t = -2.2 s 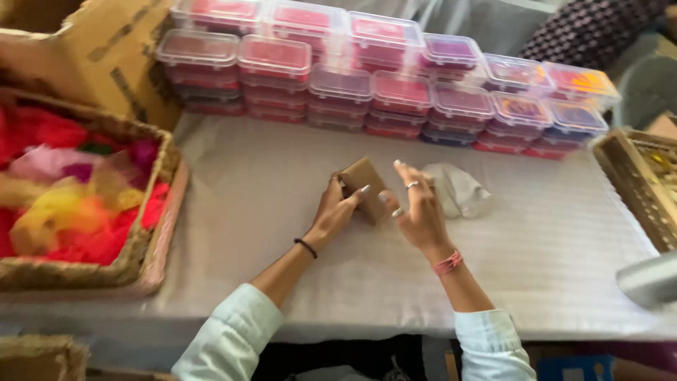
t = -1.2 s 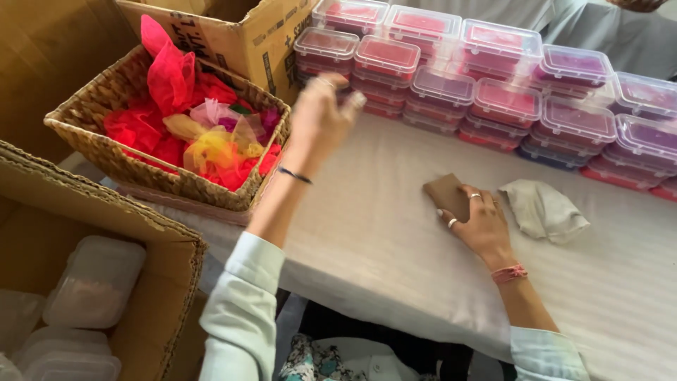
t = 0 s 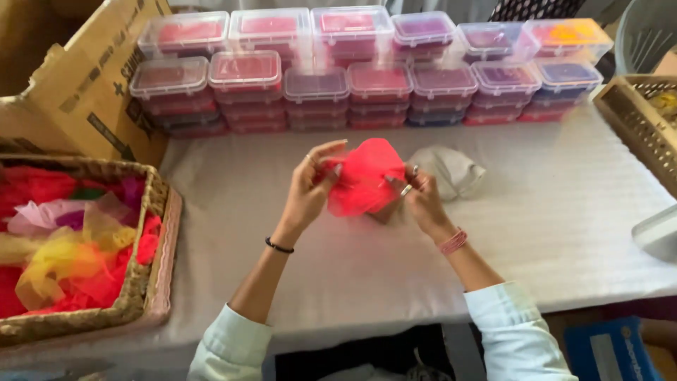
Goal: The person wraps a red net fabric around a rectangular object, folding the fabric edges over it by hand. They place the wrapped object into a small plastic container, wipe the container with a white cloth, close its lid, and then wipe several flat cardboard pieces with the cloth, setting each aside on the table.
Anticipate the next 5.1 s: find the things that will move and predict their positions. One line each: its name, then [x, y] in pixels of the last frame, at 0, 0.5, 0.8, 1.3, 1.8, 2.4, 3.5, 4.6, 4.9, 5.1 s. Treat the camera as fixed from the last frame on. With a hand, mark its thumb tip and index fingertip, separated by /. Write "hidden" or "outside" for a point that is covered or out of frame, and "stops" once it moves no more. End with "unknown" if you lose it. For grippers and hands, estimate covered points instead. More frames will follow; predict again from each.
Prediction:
brown rectangular block: [379, 203] [379, 203] [379, 203] [379, 203] [379, 203] [379, 203] [379, 203] [345, 200] [365, 187] [408, 148]
red net fabric: [365, 177] [348, 175] [341, 180] [350, 184] [357, 185] [352, 180] [305, 185] [279, 183] [284, 181] [293, 179]
left hand: [336, 172]/[342, 144] [314, 161]/[310, 147] [333, 193]/[337, 162] [333, 184]/[329, 157] [327, 173]/[337, 175] [329, 174]/[330, 185] [240, 168]/[213, 159] [313, 169]/[329, 159] [322, 174]/[335, 165] [340, 185]/[350, 172]
right hand: [390, 178]/[384, 172] [400, 162]/[394, 152] [360, 199]/[381, 158] [385, 169]/[377, 166] [408, 159]/[391, 151] [368, 177]/[381, 153] [379, 192]/[372, 182] [351, 223]/[361, 184] [371, 203]/[385, 174] [407, 162]/[436, 138]

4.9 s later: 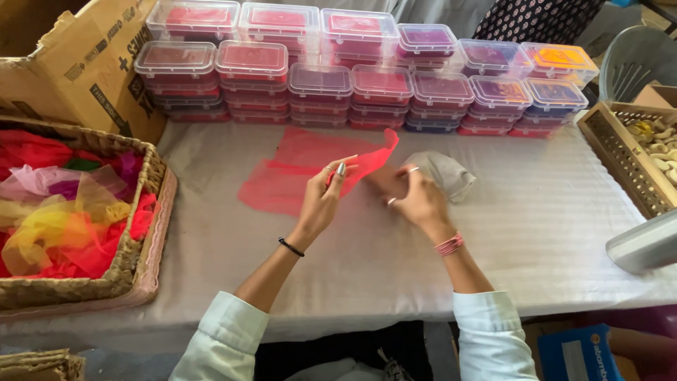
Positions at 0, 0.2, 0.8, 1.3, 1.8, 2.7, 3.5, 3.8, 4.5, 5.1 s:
brown rectangular block: [387, 184] [438, 149] [388, 166] [389, 171] [370, 181] [428, 154] [359, 190] [353, 194] [345, 207] [345, 207]
red net fabric: [307, 171] [315, 170] [337, 199] [342, 213] [332, 211] [344, 190] [344, 199] [323, 183] [342, 190] [345, 189]
left hand: [341, 167]/[355, 159] [358, 181]/[368, 168] [368, 292]/[393, 280] [296, 190]/[255, 172] [282, 181]/[277, 178] [361, 196]/[361, 191] [336, 216]/[331, 192] [308, 223]/[295, 204] [295, 203]/[277, 188] [306, 165]/[300, 163]
right hand: [385, 201]/[401, 173] [427, 163]/[459, 141] [389, 196]/[403, 154] [407, 186]/[398, 157] [380, 199]/[378, 158] [443, 166]/[435, 138] [367, 210]/[368, 173] [355, 220]/[359, 178] [377, 181]/[379, 157] [391, 181]/[379, 162]

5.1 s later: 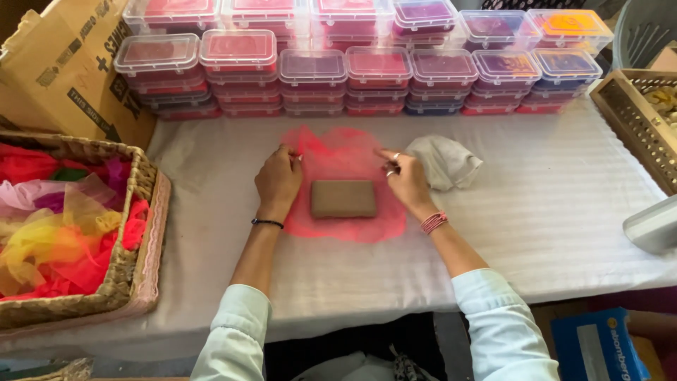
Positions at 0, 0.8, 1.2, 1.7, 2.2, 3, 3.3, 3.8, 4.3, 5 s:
left hand: [301, 157]/[294, 156] [332, 215]/[335, 177] [322, 218]/[326, 175] [362, 234]/[358, 187] [363, 253]/[364, 236] [359, 181]/[351, 177] [336, 197]/[331, 187] [334, 195]/[316, 188] [316, 167]/[316, 169] [313, 170]/[309, 167]
right hand: [390, 168]/[377, 149] [355, 220]/[349, 179] [360, 217]/[354, 175] [356, 219]/[355, 178] [359, 213]/[351, 175] [368, 197]/[368, 183] [374, 173]/[378, 173] [374, 173]/[372, 168] [376, 175]/[373, 172] [380, 174]/[378, 168]

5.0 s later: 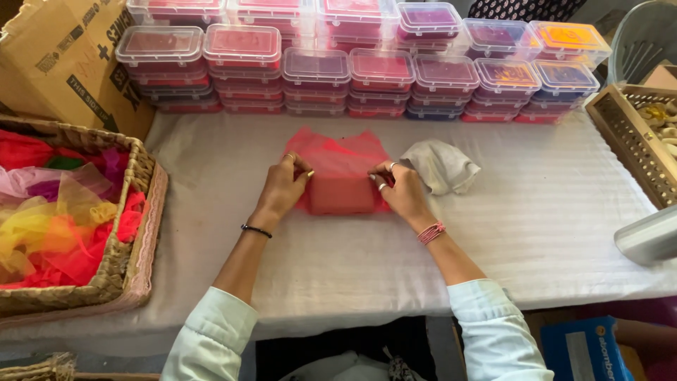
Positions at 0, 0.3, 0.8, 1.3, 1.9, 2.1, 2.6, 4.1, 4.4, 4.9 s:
left hand: [308, 171]/[304, 168] [309, 175]/[307, 170] [309, 177]/[309, 172] [299, 174]/[297, 165] [338, 216]/[337, 171] [336, 222]/[333, 171] [327, 222]/[330, 168] [346, 217]/[343, 179] stops
right hand: [376, 177]/[373, 171] [380, 175]/[381, 171] [375, 192]/[368, 184] [339, 222]/[335, 179] [341, 222]/[343, 176] [341, 223]/[344, 173] [353, 222]/[348, 173] [349, 150]/[360, 128] [363, 119]/[367, 112] [341, 139]/[356, 112]

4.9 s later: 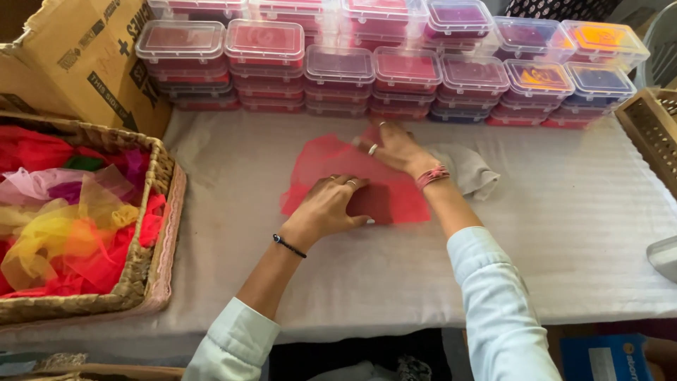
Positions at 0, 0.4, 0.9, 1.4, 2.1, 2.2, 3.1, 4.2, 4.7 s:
red net fabric: [354, 179] [355, 176] [347, 175] [352, 187] [355, 197] [356, 197] [372, 195] [372, 194] [369, 199]
left hand: [367, 223]/[364, 180] [368, 221]/[362, 181] [366, 222]/[361, 181] [364, 216]/[346, 160] [346, 197]/[334, 193] [349, 184]/[334, 185] [369, 201]/[367, 182] [356, 181]/[360, 177] [338, 194]/[340, 185]
right hand: [359, 139]/[376, 111] [361, 153]/[366, 135] [357, 166]/[373, 162] [373, 227]/[371, 203] [373, 221]/[366, 202] [370, 220]/[366, 200] [391, 189]/[390, 182] [368, 197]/[364, 157] [381, 225]/[364, 185]

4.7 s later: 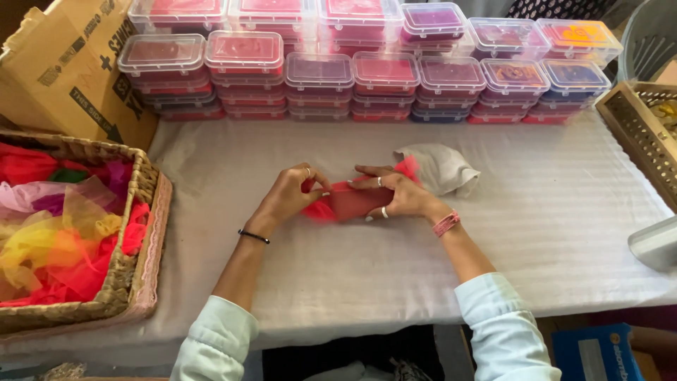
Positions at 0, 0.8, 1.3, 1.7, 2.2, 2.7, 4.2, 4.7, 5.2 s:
brown rectangular block: [358, 200] [368, 176] [362, 179] [354, 185] [347, 191] [348, 192] [357, 198] [356, 199] [348, 203]
red net fabric: [357, 198] [360, 169] [344, 167] [340, 174] [336, 182] [338, 184] [359, 195] [356, 195] [345, 201]
left hand: [325, 194]/[327, 185] [322, 167]/[321, 159] [240, 152]/[259, 152] [329, 164]/[340, 164] [309, 162]/[322, 154] [313, 167]/[318, 158] [344, 189]/[349, 180] [330, 193]/[327, 172] [324, 180]/[331, 170]
right hand: [369, 223]/[351, 184] [357, 198]/[364, 163] [351, 204]/[356, 168] [348, 207]/[350, 174] [344, 215]/[344, 181] [344, 217]/[343, 181] [346, 219]/[364, 170] [356, 216]/[346, 179] [342, 226]/[341, 199]

